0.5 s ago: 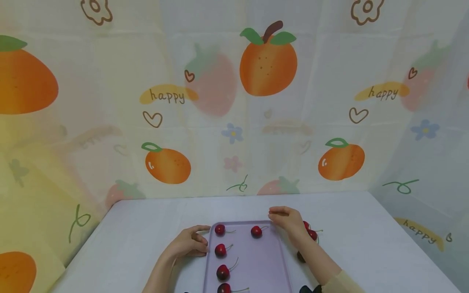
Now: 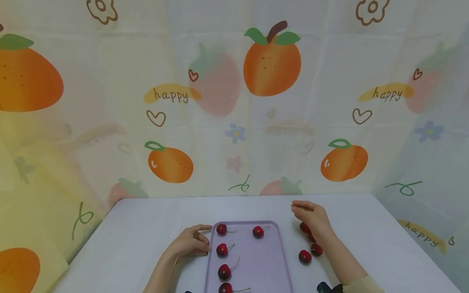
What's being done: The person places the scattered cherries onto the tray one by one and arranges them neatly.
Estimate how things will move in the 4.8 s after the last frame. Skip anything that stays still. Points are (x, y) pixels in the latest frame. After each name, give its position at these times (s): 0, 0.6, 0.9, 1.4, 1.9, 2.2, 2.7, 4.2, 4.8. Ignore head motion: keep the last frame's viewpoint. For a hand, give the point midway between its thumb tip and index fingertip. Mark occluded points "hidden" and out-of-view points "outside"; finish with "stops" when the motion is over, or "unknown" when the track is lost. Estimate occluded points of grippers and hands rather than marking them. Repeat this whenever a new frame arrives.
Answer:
red cherry with stem: (305, 227) (305, 227) (305, 227) (305, 227) (305, 227) (305, 227) (305, 228) (291, 224) (283, 228)
right hand: (288, 204) (312, 208) (317, 215) (319, 224) (317, 229) (317, 230) (317, 230) (304, 223) (295, 225)

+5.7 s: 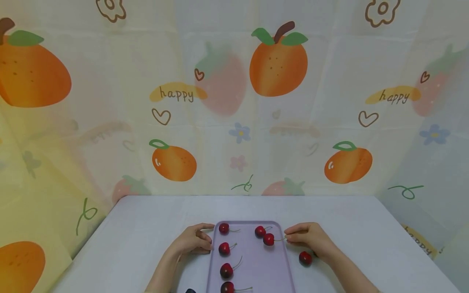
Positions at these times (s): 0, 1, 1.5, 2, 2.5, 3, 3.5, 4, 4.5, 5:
red cherry with stem: (268, 239) (259, 246) stops
right hand: (281, 233) (271, 239) (270, 240) (272, 238) (275, 234) (292, 224) (308, 222) (312, 227) (311, 233) (311, 234)

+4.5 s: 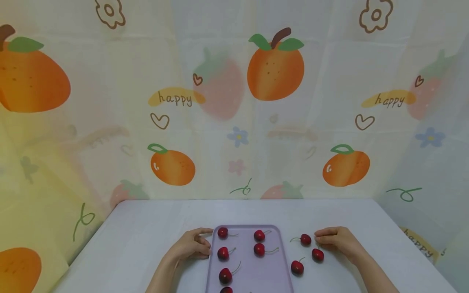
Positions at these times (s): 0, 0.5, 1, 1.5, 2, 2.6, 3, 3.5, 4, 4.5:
red cherry with stem: (317, 255) (318, 255) (319, 255) (316, 253) (315, 248) (309, 243) (299, 244) (285, 251) (270, 259) (264, 265)
right hand: (310, 236) (310, 238) (311, 238) (311, 237) (314, 233) (310, 229) (303, 231) (291, 239) (275, 246) (271, 252)

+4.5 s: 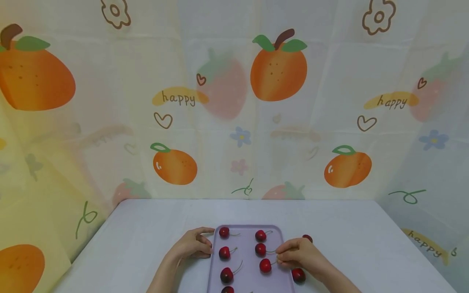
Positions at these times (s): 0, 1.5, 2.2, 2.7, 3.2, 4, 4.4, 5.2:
right hand: (272, 253) (276, 250) (291, 242) (303, 235) (309, 232) (298, 235) (297, 238) (294, 229)

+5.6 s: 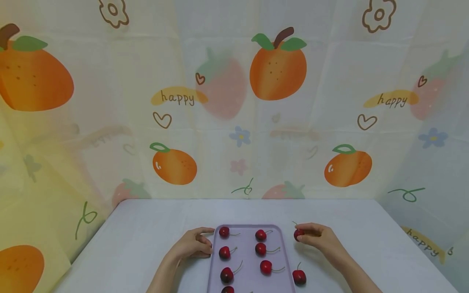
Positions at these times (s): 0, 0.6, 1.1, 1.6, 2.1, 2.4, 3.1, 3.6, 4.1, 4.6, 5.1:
red cherry with stem: (299, 234) (292, 246) (285, 259) (281, 268) (274, 279) (271, 283) (271, 286) (275, 289) stops
right hand: (291, 230) (286, 243) (280, 254) (276, 263) (269, 276) (267, 281) (268, 284) (273, 275) (284, 259) (296, 253) (299, 256)

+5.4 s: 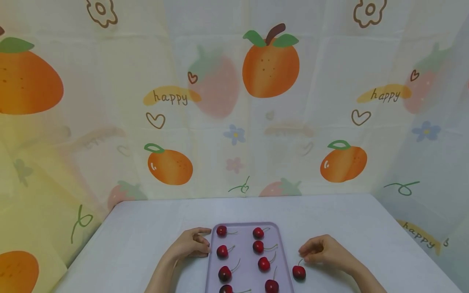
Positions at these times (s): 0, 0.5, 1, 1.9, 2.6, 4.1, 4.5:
right hand: (297, 254) (296, 258) (296, 259) (297, 258) (296, 259) (282, 287) (283, 291)

